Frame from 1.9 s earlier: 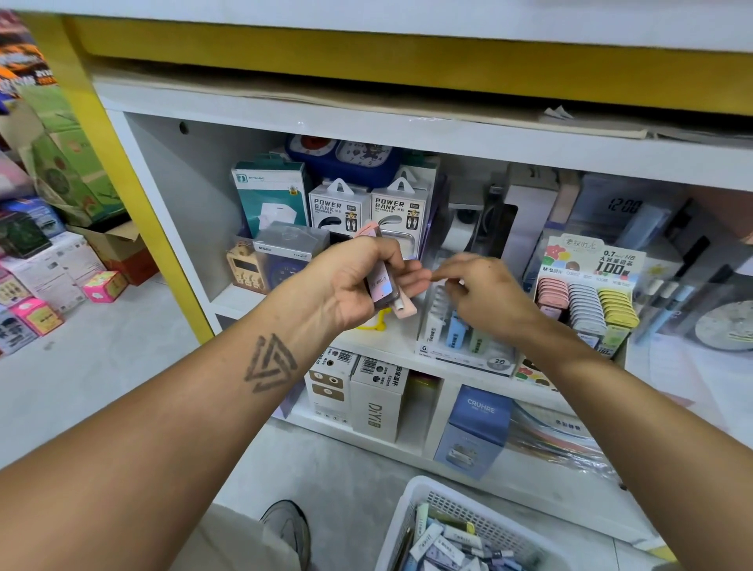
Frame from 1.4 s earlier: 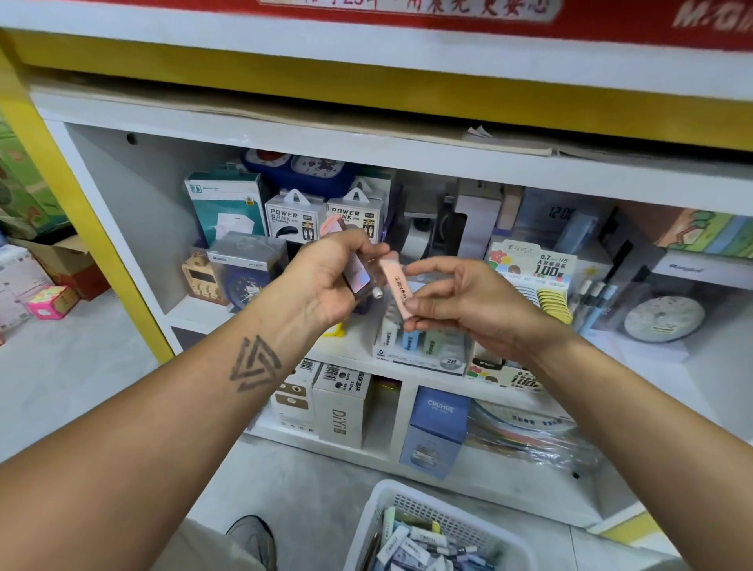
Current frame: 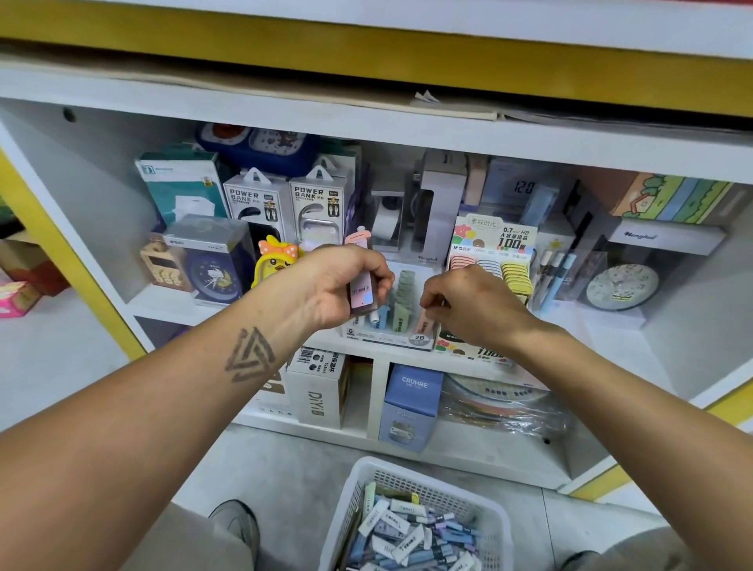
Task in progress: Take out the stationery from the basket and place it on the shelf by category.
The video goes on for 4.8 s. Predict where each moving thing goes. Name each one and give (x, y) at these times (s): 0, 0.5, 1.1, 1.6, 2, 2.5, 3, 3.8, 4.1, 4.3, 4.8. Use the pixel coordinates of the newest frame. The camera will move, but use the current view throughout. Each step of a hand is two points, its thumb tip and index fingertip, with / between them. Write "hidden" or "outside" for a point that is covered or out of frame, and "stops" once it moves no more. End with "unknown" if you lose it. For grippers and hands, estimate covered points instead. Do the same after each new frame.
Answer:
pink-capped pencil lead case: (361, 283) (396, 296) (408, 291) (468, 299) (473, 306) (481, 307) (469, 288) (452, 306) stops
pale mechanical pencil: hidden (413, 287) (531, 279) (585, 273) (566, 287) hidden hidden hidden hidden hidden hidden
left hand: (386, 282)/(385, 270) (431, 304)/(452, 294) (454, 296)/(456, 290) (498, 281)/(518, 290) (508, 292)/(528, 290) (504, 302)/(524, 297) (421, 299)/(452, 270) (419, 309)/(435, 294) (410, 397)/(424, 389) (396, 460)/(392, 457) outside/(379, 544)
right hand: (431, 308)/(422, 309) (435, 258)/(426, 257) (552, 227)/(548, 216) (613, 257)/(620, 251) (584, 268)/(584, 264) (514, 262)/(513, 260) (492, 261)/(501, 257) (502, 270)/(484, 269) (479, 393)/(461, 392) (464, 490)/(450, 491) outside

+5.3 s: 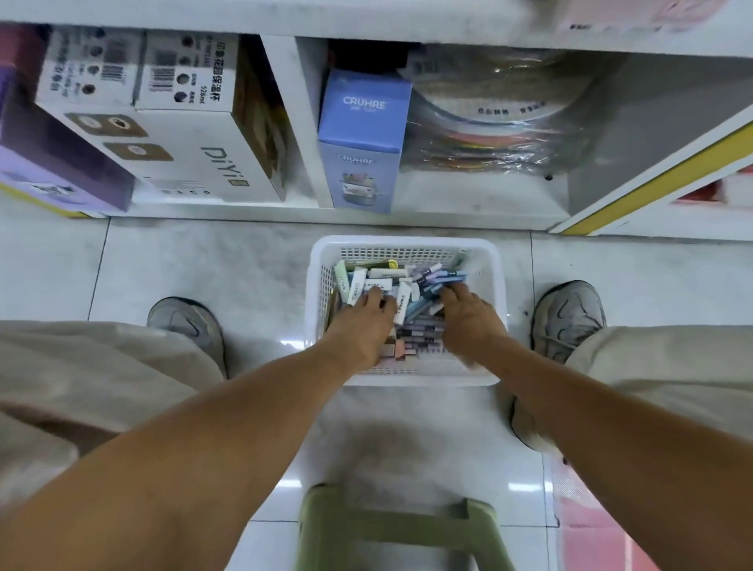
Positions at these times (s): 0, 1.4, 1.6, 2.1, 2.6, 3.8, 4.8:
white mechanical pencil: hidden hidden hidden hidden (442, 243) (537, 113) outside
pale grey mechanical pencil: hidden hidden hidden hidden (404, 299) (425, 218) outside
white-capped pencil lead case: hidden hidden hidden hidden (402, 234) (433, 86) hidden
pink-capped pencil lead case: hidden hidden hidden hidden (391, 295) (373, 213) outside
yellow-capped pencil lead case: hidden hidden hidden hidden (395, 263) (389, 142) hidden
yellow-capped pencil lead case: hidden hidden hidden hidden (384, 264) (365, 141) hidden
left hand: (367, 355)/(389, 300) (372, 341)/(380, 304) (381, 338)/(386, 307) (389, 330)/(395, 302) (410, 300)/(412, 271) (401, 238)/(427, 191) outside
right hand: (447, 331)/(440, 294) (442, 331)/(440, 297) (446, 317)/(441, 288) (438, 320)/(429, 299) (404, 339)/(393, 308) (520, 223)/(520, 203) unknown

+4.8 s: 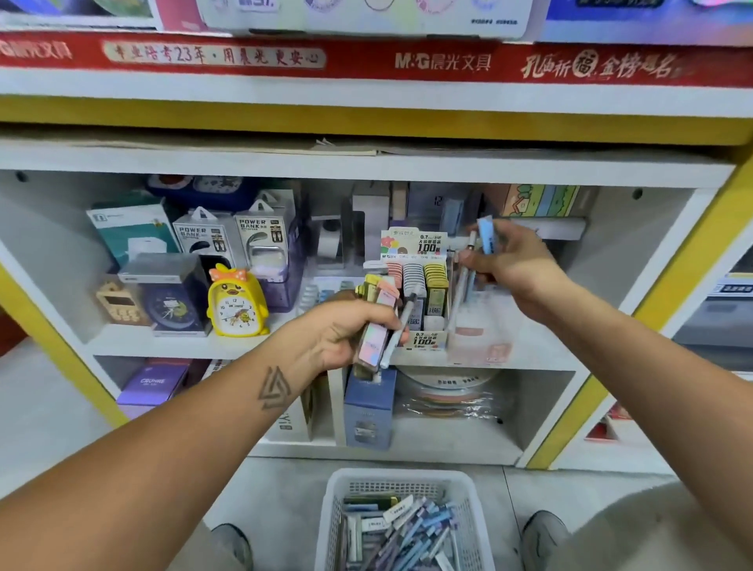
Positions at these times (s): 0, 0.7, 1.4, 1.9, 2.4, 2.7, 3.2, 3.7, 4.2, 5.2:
blue eraser: (486, 234) (509, 235) (500, 243) (494, 241) (464, 251) (423, 268) (343, 282) (327, 285) (326, 290) hidden
white mechanical pencil: (464, 271) (491, 274) (482, 266) (480, 270) hidden hidden hidden hidden hidden hidden
pale grey mechanical pencil: (398, 332) (438, 291) (439, 289) (433, 289) (390, 278) (349, 261) (285, 274) (275, 282) (278, 286) (469, 259)
white-capped pencil lead case: hidden hidden hidden hidden (357, 229) (312, 222) hidden hidden hidden hidden
pink-capped pencil lead case: (375, 333) (419, 299) (419, 297) (415, 296) (371, 280) (330, 267) (268, 280) (259, 288) (260, 293) (386, 288)
yellow-capped pencil lead case: (371, 293) (408, 260) (409, 258) (404, 258) (359, 243) (315, 231) (253, 241) (242, 251) (245, 252) (377, 251)
left hand: (397, 335)/(403, 319) (437, 296)/(438, 283) (438, 297)/(441, 281) (434, 296)/(437, 279) (388, 281)/(392, 266) (348, 269)/(349, 258) (291, 279)/(292, 265) (272, 289)/(278, 274) (276, 292)/(282, 278) (410, 286)/(416, 273)
right hand: (465, 253)/(474, 231) (494, 249)/(514, 246) (490, 253)/(503, 254) (488, 244)/(497, 261) (458, 226)/(437, 244) (423, 259)/(423, 251) (362, 264)/(359, 261) (335, 271)/(331, 267) (332, 277)/(330, 278) (483, 222)/(489, 216)

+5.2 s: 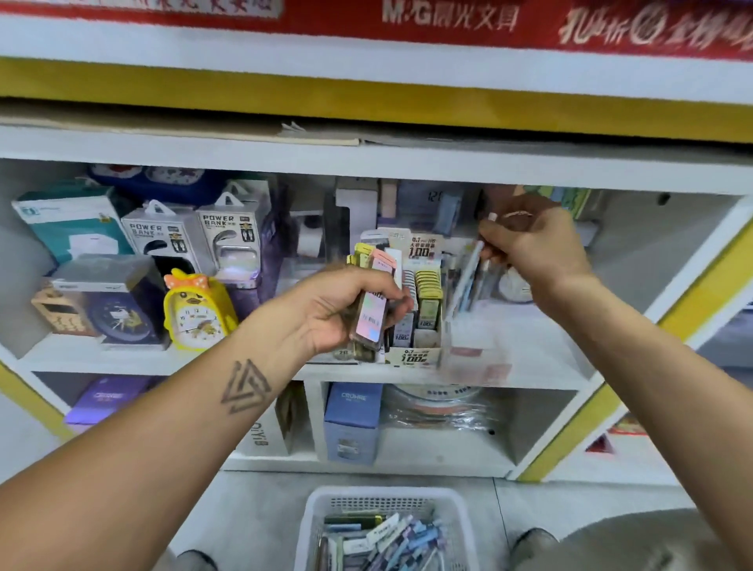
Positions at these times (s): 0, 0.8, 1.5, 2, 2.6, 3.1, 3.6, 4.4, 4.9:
pale grey mechanical pencil: (469, 268) (498, 281) (484, 290) hidden hidden hidden hidden hidden hidden
white eraser: (394, 266) (445, 270) (441, 273) (445, 278) (393, 279) (332, 268) (295, 268) (291, 276) (283, 286)
white-capped pencil lead case: hidden hidden hidden hidden hidden (256, 240) (213, 254) (199, 269) (220, 277)
pink-capped pencil lead case: (373, 304) (421, 305) (417, 307) (416, 314) (340, 292) (247, 284) (205, 300) (188, 312) (200, 321)
yellow-capped pencil lead case: (364, 259) (407, 263) (403, 265) (406, 268) (328, 246) (260, 271) (196, 295) (186, 317) (195, 321)
left hand: (401, 302)/(408, 286) (442, 301)/(444, 284) (439, 304)/(441, 286) (442, 310)/(446, 285) (366, 284)/(364, 269) (273, 272)/(264, 267) (236, 291)/(233, 282) (222, 302)/(219, 290) (232, 310)/(236, 298)
right hand: (487, 227)/(495, 220) (511, 256)/(514, 259) (497, 266)/(492, 271) (452, 258)/(452, 266) (398, 291)/(399, 275) (328, 280)/(326, 269) (310, 273)/(309, 266) (299, 262)/(294, 257) (287, 282)/(278, 283)

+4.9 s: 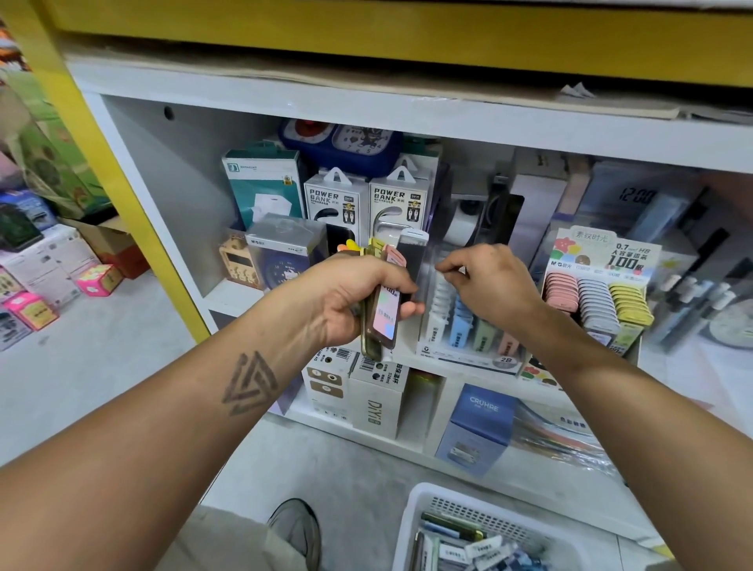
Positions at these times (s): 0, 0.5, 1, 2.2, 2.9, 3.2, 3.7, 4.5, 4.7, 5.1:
white-capped pencil lead case: (408, 259) (413, 259) (570, 263) hidden (600, 355) stops
pink-capped pencil lead case: (387, 303) (391, 304) (496, 303) (616, 335) (572, 332) (564, 347) stops
yellow-capped pencil lead case: (372, 300) (376, 302) (490, 308) (618, 317) (547, 295) (560, 308) (614, 291) (663, 338) (650, 350) (661, 358)
yellow-capped pencil lead case: hidden hidden hidden (567, 329) (500, 302) (507, 312) (482, 297) (546, 315) (557, 319) (572, 331)
pale lilac mechanical pencil: hidden hidden hidden hidden hidden (540, 361) (498, 311) (568, 327) (579, 330) (593, 344)
left hand: (412, 296)/(412, 283) (418, 297)/(417, 286) (541, 304)/(544, 297) (653, 310)/(654, 315) (548, 281)/(547, 286) (571, 295)/(563, 296) (511, 258)/(517, 271) (584, 294)/(595, 297) (602, 297)/(607, 299) (630, 323)/(632, 320)
right hand: (450, 272)/(439, 272) (458, 276)/(440, 269) (608, 257)/(592, 227) (638, 295)/(625, 294) (575, 304)/(584, 296) (582, 277)/(575, 275) (629, 260)/(636, 250) (664, 309)/(668, 300) (652, 325)/(651, 312) (642, 285)/(635, 276)

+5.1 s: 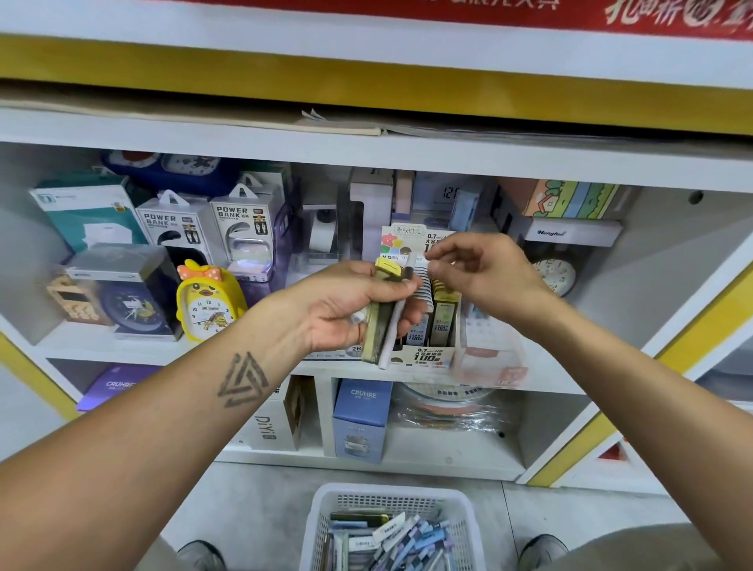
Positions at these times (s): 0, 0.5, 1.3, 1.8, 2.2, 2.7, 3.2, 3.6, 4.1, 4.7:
yellow-capped pencil lead case: (380, 311) (407, 262) (455, 301) (444, 325) stops
pale lilac mechanical pencil: (395, 318) (370, 338) (378, 304) (397, 311) (481, 271) (512, 292) (498, 288) (487, 292) hidden hidden
white eraser: hidden (355, 324) (357, 299) (380, 300) (379, 282) (434, 278) (433, 281) (433, 285) (413, 275) (354, 285)
left hand: (416, 296)/(422, 294) (401, 323)/(414, 317) (396, 278)/(399, 270) (414, 298)/(423, 294) (403, 259)/(413, 268) (446, 269)/(449, 261) (440, 278)/(444, 271) (436, 286)/(446, 276) (408, 277)/(421, 272) (335, 279)/(335, 250)
right hand: (428, 265)/(423, 258) (432, 232)/(431, 233) (461, 279)/(461, 263) (427, 263)/(426, 255) (497, 226)/(495, 219) (525, 260)/(529, 257) (512, 261)/(520, 260) (494, 274)/(487, 277) (438, 272)/(439, 264) (353, 284)/(337, 253)

